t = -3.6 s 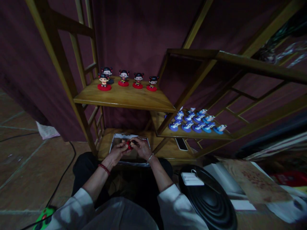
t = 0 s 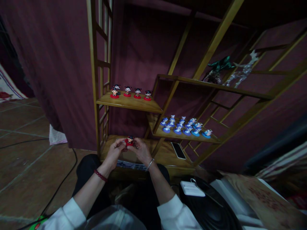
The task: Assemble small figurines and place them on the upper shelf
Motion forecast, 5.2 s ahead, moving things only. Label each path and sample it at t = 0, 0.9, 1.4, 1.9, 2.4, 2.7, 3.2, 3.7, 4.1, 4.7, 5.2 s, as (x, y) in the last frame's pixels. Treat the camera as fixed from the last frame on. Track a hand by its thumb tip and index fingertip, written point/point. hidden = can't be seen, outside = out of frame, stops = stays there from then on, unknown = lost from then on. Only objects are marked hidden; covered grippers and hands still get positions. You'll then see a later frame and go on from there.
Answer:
small black-haired figurine with red base: (130, 141) (132, 126) (134, 112) (134, 101) (132, 99) (130, 97) (128, 95) stops
left hand: (128, 143)/(127, 139) (130, 129)/(125, 127) (125, 119)/(128, 113) (126, 112)/(133, 103) (126, 107)/(130, 100) (127, 106)/(129, 100) (127, 103)/(128, 98) (130, 103)/(128, 99) stops
right hand: (127, 147)/(129, 142) (129, 133)/(132, 122) (132, 119)/(136, 105) (132, 109)/(136, 94) (130, 105)/(135, 92) (129, 104)/(133, 90) (127, 101)/(132, 88) (125, 100)/(132, 88) (125, 101)/(129, 91) stops

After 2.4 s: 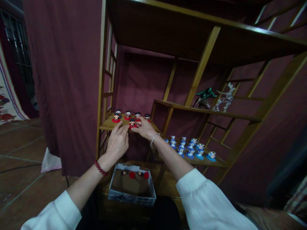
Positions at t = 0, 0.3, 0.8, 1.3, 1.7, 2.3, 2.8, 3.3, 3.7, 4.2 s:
small black-haired figurine with red base: (132, 124) (130, 121) (128, 119) stops
left hand: (127, 133)/(130, 126) (127, 132)/(130, 125) (128, 128)/(128, 124) stops
right hand: (130, 129)/(134, 117) (129, 128)/(133, 115) (127, 125)/(131, 113) stops

